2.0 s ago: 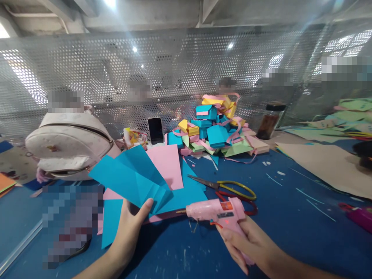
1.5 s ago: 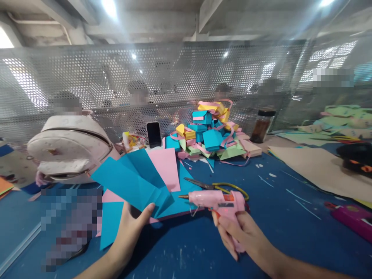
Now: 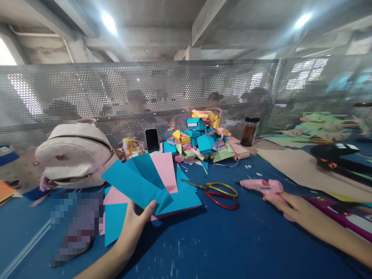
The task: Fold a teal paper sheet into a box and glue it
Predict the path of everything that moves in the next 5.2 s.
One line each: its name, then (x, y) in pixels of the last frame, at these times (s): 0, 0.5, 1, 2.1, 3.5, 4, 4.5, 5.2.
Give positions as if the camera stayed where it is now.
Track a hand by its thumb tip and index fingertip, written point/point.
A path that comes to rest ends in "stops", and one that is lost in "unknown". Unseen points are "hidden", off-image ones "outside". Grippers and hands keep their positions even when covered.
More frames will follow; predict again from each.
folded teal paper sheet: (139, 181) (140, 182) (148, 186) (165, 198) (169, 194) stops
left hand: (156, 198)/(148, 189) (154, 195)/(148, 189) (152, 197)/(149, 190) (164, 205)/(151, 186) (170, 222)/(172, 215) (172, 223)/(178, 202) (169, 224)/(177, 202) (165, 224)/(174, 214)
right hand: (264, 194)/(271, 203) (248, 216)/(242, 197) (186, 208)/(185, 209) (189, 224)/(190, 224) (189, 219)/(189, 220) (188, 220)/(188, 222) (189, 222)/(187, 215) (189, 226)/(186, 223)

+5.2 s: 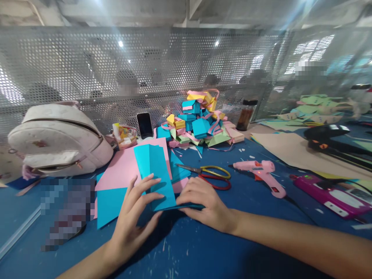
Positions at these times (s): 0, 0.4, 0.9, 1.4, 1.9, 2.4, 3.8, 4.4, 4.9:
folded teal paper sheet: (158, 180) (159, 180) (160, 180) (162, 180) (163, 180) (164, 177) (163, 180) (164, 180) (167, 180)
left hand: (155, 208)/(163, 198) (154, 207)/(163, 205) (154, 208)/(161, 210) (155, 207)/(162, 209) (154, 206)/(161, 208) (151, 205)/(158, 205) stops
right hand: (179, 208)/(176, 206) (179, 208)/(177, 207) (180, 208)/(177, 208) (180, 211)/(176, 209) (180, 209)/(176, 208) (180, 206)/(177, 206) (179, 213)/(174, 213) (180, 215)/(171, 213) (180, 218)/(171, 215)

